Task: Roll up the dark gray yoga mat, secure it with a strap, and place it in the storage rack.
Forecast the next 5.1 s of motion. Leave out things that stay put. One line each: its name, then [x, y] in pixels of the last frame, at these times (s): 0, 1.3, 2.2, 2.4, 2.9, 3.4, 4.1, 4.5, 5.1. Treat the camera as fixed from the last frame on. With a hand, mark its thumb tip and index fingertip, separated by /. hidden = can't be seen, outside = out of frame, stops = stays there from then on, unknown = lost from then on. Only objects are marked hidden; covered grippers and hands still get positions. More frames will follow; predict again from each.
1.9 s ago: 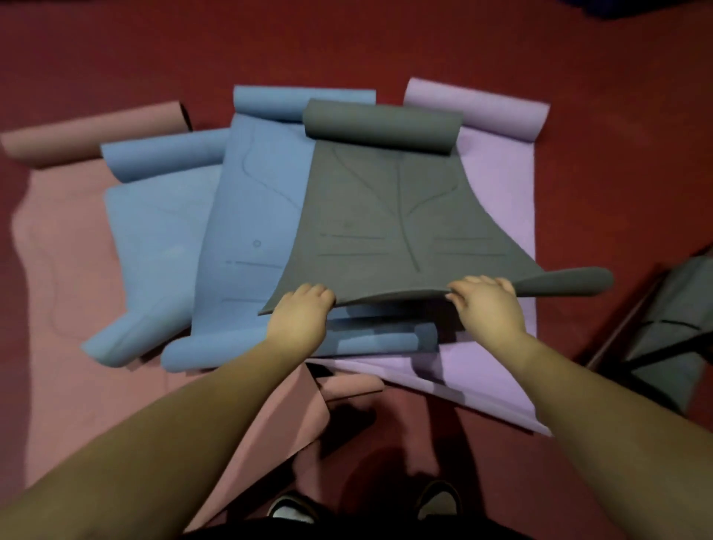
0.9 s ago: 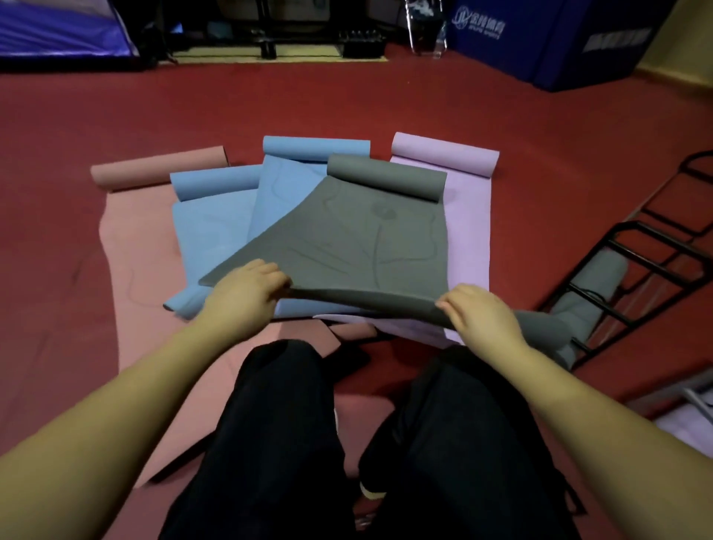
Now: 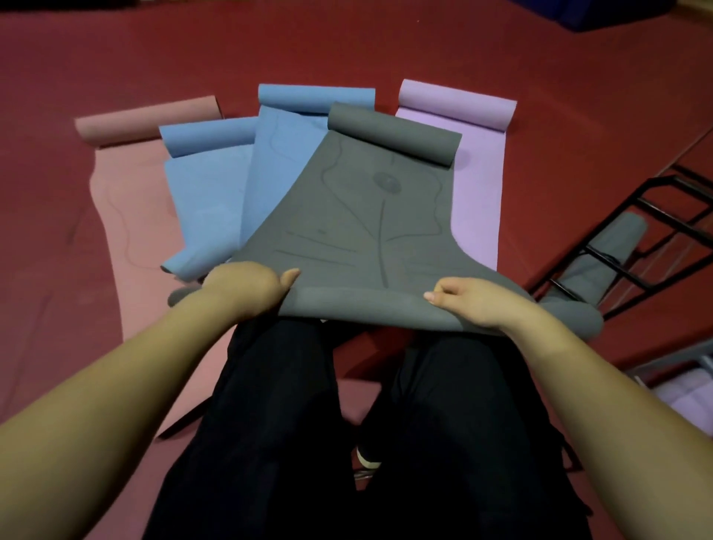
dark gray yoga mat: [373, 239] [389, 223] [384, 246] [382, 247] [380, 247] [375, 247] [383, 254] stops
left hand: [294, 264]/[267, 290] [351, 293]/[337, 272] [326, 304]/[333, 284] [332, 294]/[317, 310] [326, 282]/[318, 294] [272, 281]/[248, 312] [281, 304]/[274, 310] [299, 289]/[271, 308] [297, 293]/[273, 312]
right hand: [426, 294]/[450, 308] [431, 296]/[458, 297] [435, 305]/[458, 325] [469, 294]/[490, 321] [467, 301]/[477, 319] [469, 301]/[472, 317] [477, 323]/[500, 346] [467, 311]/[502, 332] [491, 299]/[517, 337]

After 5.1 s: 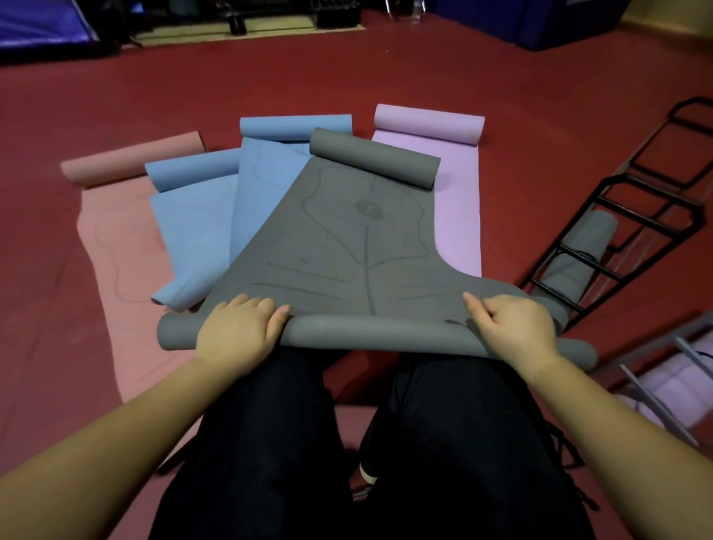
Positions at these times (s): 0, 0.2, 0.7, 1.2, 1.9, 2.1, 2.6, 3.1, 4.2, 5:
left hand: [285, 308]/[264, 329] [286, 294]/[275, 316] [293, 276]/[272, 295] [289, 301]/[275, 312] [289, 286]/[274, 313] [294, 276]/[275, 304] [289, 291]/[279, 295] [299, 310]/[273, 327] [305, 279]/[281, 307] [299, 277]/[290, 288]
right hand: [466, 298]/[495, 331] [473, 324]/[493, 344] [474, 292]/[486, 317] [454, 302]/[468, 321] [464, 286]/[483, 312] [467, 310]/[482, 326] [460, 299]/[471, 316] [456, 299]/[464, 318] [443, 276]/[460, 298] [452, 292]/[471, 309]

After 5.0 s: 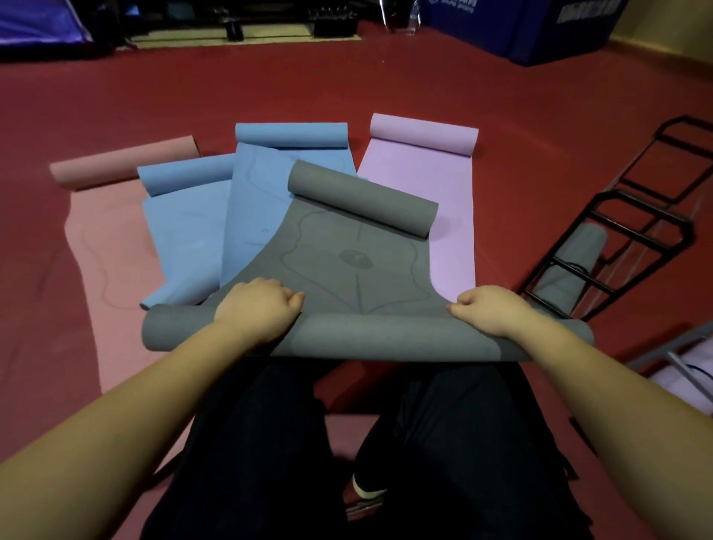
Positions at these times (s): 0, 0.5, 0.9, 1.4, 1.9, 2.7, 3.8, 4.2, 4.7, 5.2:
dark gray yoga mat: [356, 289] [356, 283] [359, 282] [360, 281] [360, 293] [361, 289] [355, 298] [355, 296] [359, 294] [358, 313]
left hand: [296, 289]/[285, 299] [301, 287]/[285, 305] [303, 285]/[292, 295] [311, 282]/[285, 305] [305, 289]/[290, 296] [297, 284]/[279, 306] [302, 295]/[289, 313] [306, 272]/[294, 287] [313, 282]/[288, 305] [311, 286]/[287, 302]
right hand: [449, 306]/[468, 323] [440, 277]/[460, 304] [440, 303]/[464, 318] [444, 285]/[463, 302] [448, 287]/[466, 310] [436, 289]/[455, 306] [440, 290]/[459, 306] [432, 301]/[453, 313] [431, 280]/[446, 295] [432, 297]/[441, 302]

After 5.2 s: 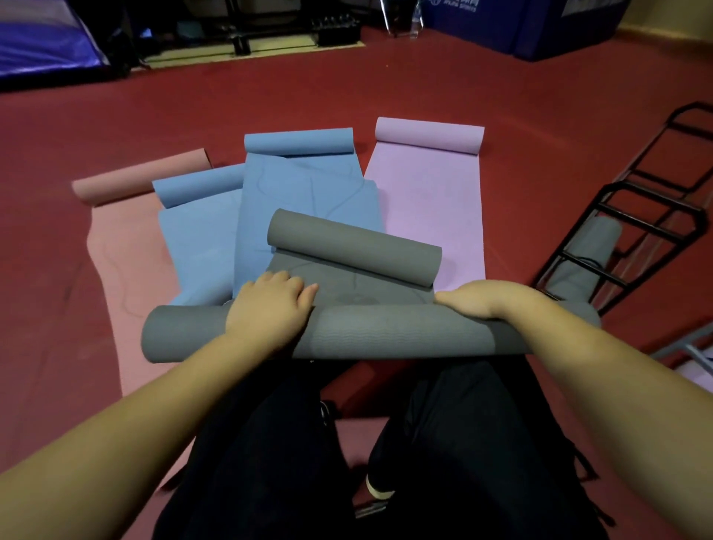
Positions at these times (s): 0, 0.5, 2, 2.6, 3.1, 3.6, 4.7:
left hand: [314, 286]/[293, 303] [325, 282]/[299, 309] [308, 282]/[290, 298] [311, 281]/[289, 307] [319, 273]/[296, 289] stops
right hand: [435, 294]/[446, 299] [425, 265]/[445, 293] [423, 288]/[438, 299] [421, 263]/[436, 289] [423, 293]/[441, 303] [425, 286]/[443, 302] [416, 294]/[432, 300]

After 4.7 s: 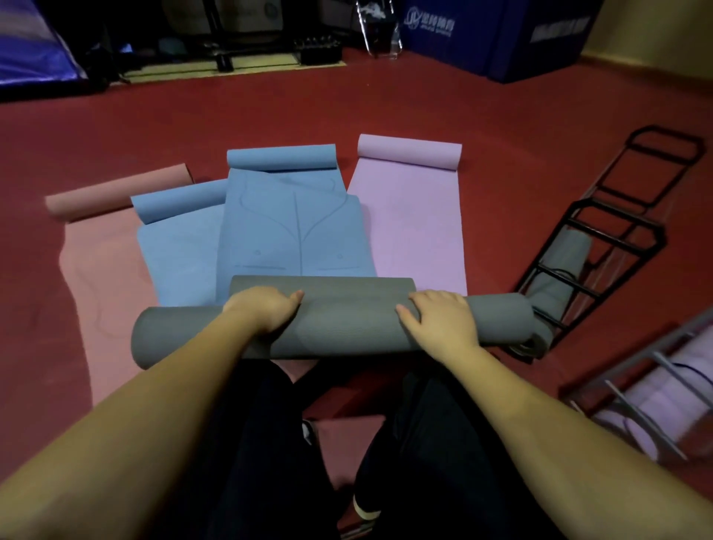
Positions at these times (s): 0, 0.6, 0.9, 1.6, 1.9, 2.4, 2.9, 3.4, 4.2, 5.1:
dark gray yoga mat: [336, 321] [336, 327] [342, 324] [335, 321] [334, 321] [330, 334] [341, 332] [335, 324] [331, 319] [336, 327]
left hand: [299, 290]/[277, 302] [295, 295]/[280, 299] [292, 303]/[272, 314] [291, 290]/[275, 311] [290, 286]/[274, 306] [277, 296]/[263, 300] [289, 319]/[265, 333] [298, 293]/[276, 314] [303, 358]/[304, 294] [296, 372]/[294, 301]
right hand: [399, 310]/[415, 315] [403, 289]/[419, 301] [396, 290]/[409, 294] [394, 299]/[411, 304] [391, 301]/[408, 300] [396, 293]/[417, 310] [385, 300]/[398, 311] [387, 282]/[402, 296] [388, 288]/[408, 301] [383, 293]/[392, 307]

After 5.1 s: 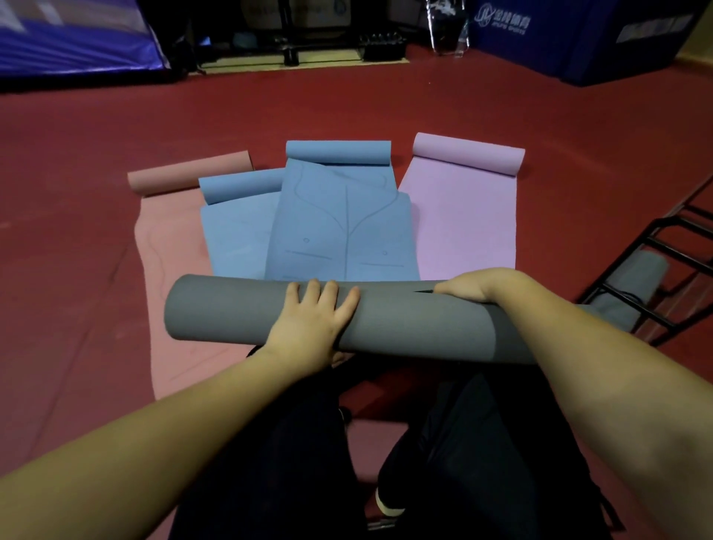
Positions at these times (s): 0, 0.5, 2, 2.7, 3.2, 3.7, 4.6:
left hand: [342, 357]/[347, 289] [351, 349]/[358, 288] [359, 354]/[361, 289] [365, 339]/[369, 280] [358, 340]/[360, 277] [358, 366]/[376, 288] [359, 330]/[374, 303]
right hand: [435, 292]/[441, 307] [438, 299]/[453, 299] [434, 288]/[450, 300] [430, 286]/[453, 299] [427, 274]/[450, 288] [436, 300]/[451, 322] [434, 296]/[459, 304]

